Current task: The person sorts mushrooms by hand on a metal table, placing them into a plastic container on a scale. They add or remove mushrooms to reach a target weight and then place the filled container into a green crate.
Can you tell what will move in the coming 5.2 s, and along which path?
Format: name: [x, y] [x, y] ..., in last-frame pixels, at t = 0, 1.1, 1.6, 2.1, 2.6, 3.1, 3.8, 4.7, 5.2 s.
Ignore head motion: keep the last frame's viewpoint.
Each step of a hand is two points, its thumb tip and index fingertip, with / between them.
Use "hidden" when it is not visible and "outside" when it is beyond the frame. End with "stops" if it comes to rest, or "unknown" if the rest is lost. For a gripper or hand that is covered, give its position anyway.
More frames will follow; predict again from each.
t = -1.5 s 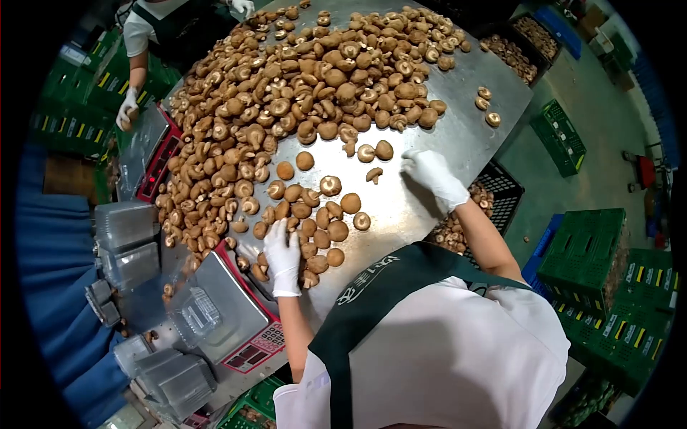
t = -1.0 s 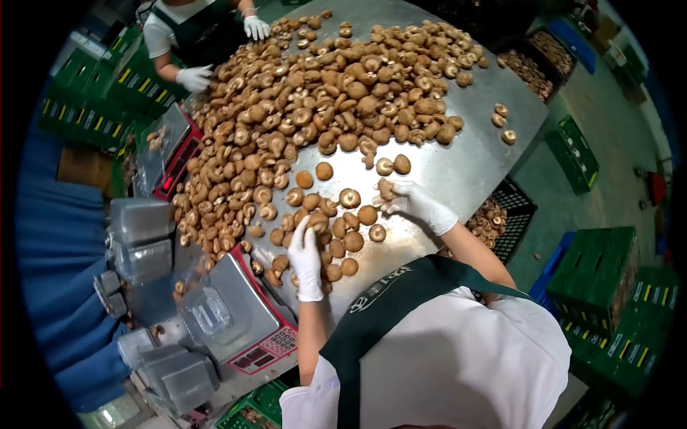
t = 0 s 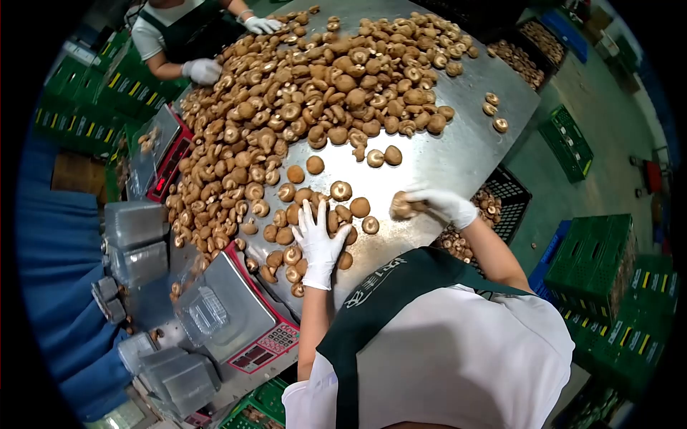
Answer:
round brown mushroom: [393, 156] [426, 162] hidden hidden hidden hidden hidden hidden hidden
pale-stemmed brown mushroom: [375, 158] [375, 158] [375, 158] [362, 188] hidden hidden hidden hidden hidden
right hand: [402, 197]/[396, 205] [427, 160]/[420, 161] [463, 162]/[459, 153] [364, 192]/[357, 180] [320, 185]/[324, 168] [382, 164]/[382, 157] [356, 135]/[364, 107] [326, 168]/[326, 158] [332, 156]/[327, 139]

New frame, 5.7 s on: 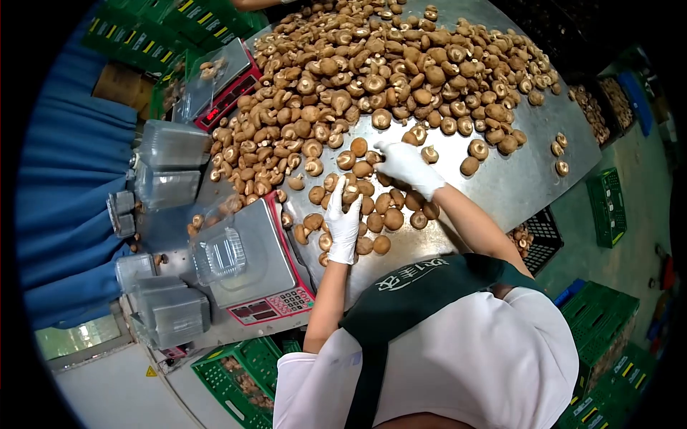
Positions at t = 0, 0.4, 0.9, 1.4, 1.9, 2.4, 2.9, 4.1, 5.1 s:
few brown mushrooms: [350, 194] [346, 194] [387, 186] [479, 228] hidden hidden hidden hidden hidden
left hand: [360, 199]/[344, 179] [354, 199]/[335, 180] [381, 202]/[368, 175] [391, 217]/[387, 195] [330, 208]/[318, 193] [386, 215]/[364, 182] [426, 198]/[416, 155] [411, 217]/[401, 183] [443, 247]/[458, 238]
right hand: [376, 165]/[381, 153] [385, 166]/[379, 150] [391, 202]/[382, 173] [476, 236]/[472, 226] [492, 169]/[497, 161] [419, 165]/[419, 158] [464, 120]/[476, 104] [468, 185]/[468, 172] [451, 180]/[457, 168]

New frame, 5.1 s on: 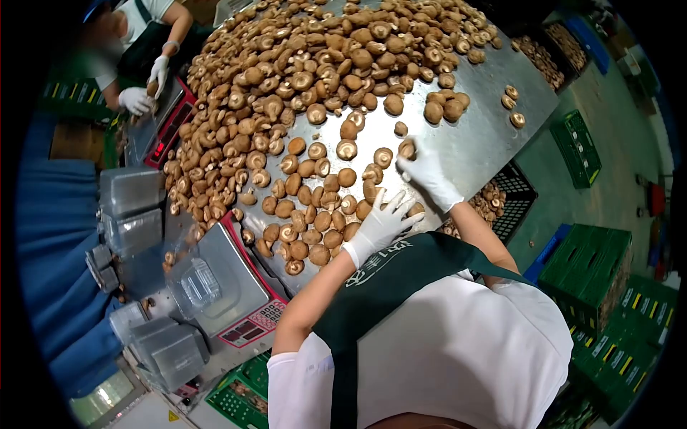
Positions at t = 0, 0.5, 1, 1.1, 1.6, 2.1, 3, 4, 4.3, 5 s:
handful of small mushrooms: [407, 150] [406, 147] [431, 146] [418, 142] [386, 191] hidden hidden hidden hidden hidden
left hand: [406, 227]/[420, 215] [367, 192]/[365, 172] [321, 166]/[314, 157] [311, 160]/[306, 153] [373, 203]/[365, 177] [283, 230]/[275, 220] [341, 226]/[305, 201] [336, 231]/[310, 211] [327, 262]/[297, 249] [293, 199]/[255, 194]
right hand: [399, 158]/[403, 145] [403, 157]/[400, 145] [445, 142]/[429, 135] [430, 139]/[415, 134] [400, 196]/[372, 184] [485, 188]/[468, 187] [396, 158]/[394, 148] [323, 158]/[322, 128] [358, 139]/[354, 120] [328, 194]/[326, 164]

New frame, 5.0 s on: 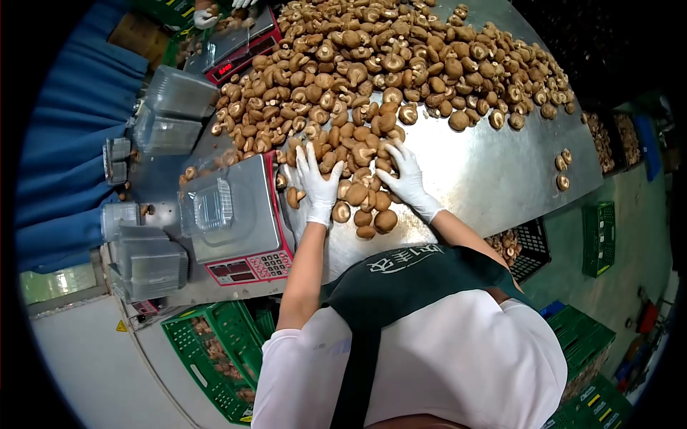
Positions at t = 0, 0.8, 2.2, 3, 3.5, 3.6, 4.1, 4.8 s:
left hand: [343, 164]/[309, 143] [315, 187]/[300, 173] [350, 136]/[330, 119] [351, 269]/[326, 232] [350, 229]/[322, 204] [355, 220]/[322, 192] [354, 224]/[325, 199] [353, 223]/[326, 198]
right hand: [377, 173]/[387, 145] [397, 128]/[402, 110] [398, 134]/[401, 120] [430, 239]/[438, 188] [401, 231]/[410, 182] [394, 222]/[405, 175] [385, 173]/[399, 165] [424, 164]/[413, 157]

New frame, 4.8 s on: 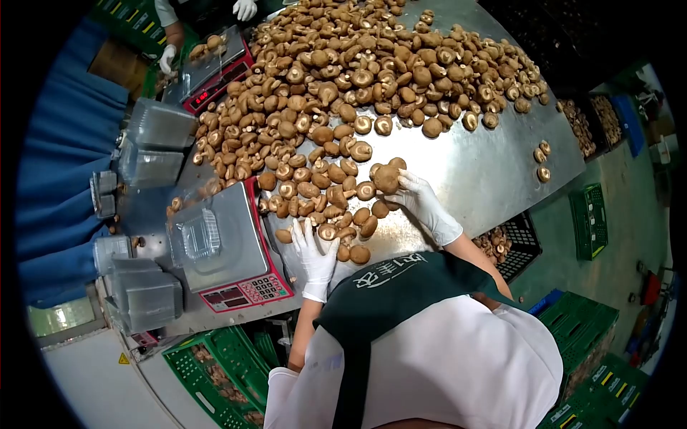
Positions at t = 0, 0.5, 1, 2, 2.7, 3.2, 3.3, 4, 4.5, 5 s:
double handful of brown mushrooms: hidden hidden [354, 234] [358, 224] [365, 221] [369, 230] [373, 231] [179, 244] [196, 261] [189, 265]
left hand: [337, 240]/[308, 219] [337, 241]/[308, 220] [338, 266]/[302, 239] [363, 250]/[337, 212] [373, 245]/[346, 204] [372, 246]/[358, 213] [376, 246]/[360, 213] [194, 261]/[165, 229] [197, 279]/[192, 250] [163, 258]/[161, 247]
right hand: [400, 176]/[389, 170] [403, 170]/[387, 176] [480, 215]/[484, 208] [372, 232]/[364, 193] [371, 240]/[368, 200] [378, 247]/[372, 214] [381, 247]/[376, 215] [205, 254]/[179, 219] [220, 266]/[201, 236] [194, 252]/[182, 230]

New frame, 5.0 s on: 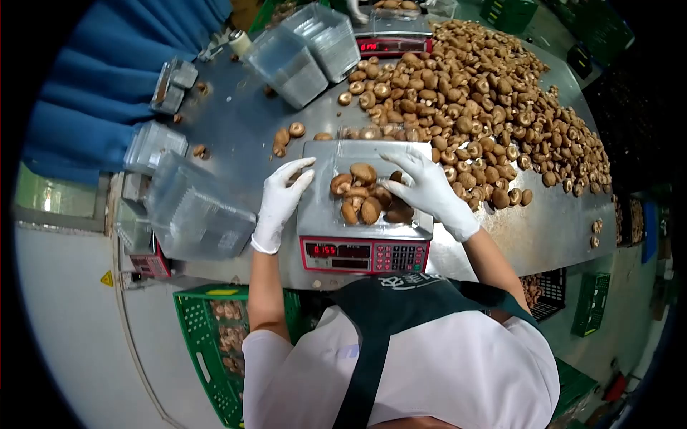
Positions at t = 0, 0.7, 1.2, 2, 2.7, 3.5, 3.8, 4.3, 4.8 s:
clear plastic clamshell container: [370, 195] [370, 195] [370, 195] [370, 195] [382, 201] [381, 203] [391, 258] [360, 265] [250, 376]
double handful of brown mushrooms: [366, 196] [380, 206] [402, 209] [385, 208] [385, 208] [385, 208] [392, 262] [352, 282] [248, 381]
large brown mushroom: [363, 173] [396, 180] [500, 196] hidden hidden hidden hidden hidden hidden
left hand: [311, 173]/[312, 159] [355, 196]/[356, 188] [392, 197]/[398, 176] [333, 178]/[330, 154] [297, 140]/[310, 130] [354, 244]/[349, 237] [355, 260]/[343, 244] [325, 329]/[294, 284] [239, 393]/[239, 378]
right hand: [386, 185]/[386, 154] [414, 198]/[411, 182] [496, 204]/[506, 188] [450, 188]/[459, 159] [472, 181]/[471, 167] [430, 227]/[432, 220] [429, 232]/[429, 223] [389, 269]/[384, 258] [346, 322]/[338, 321]

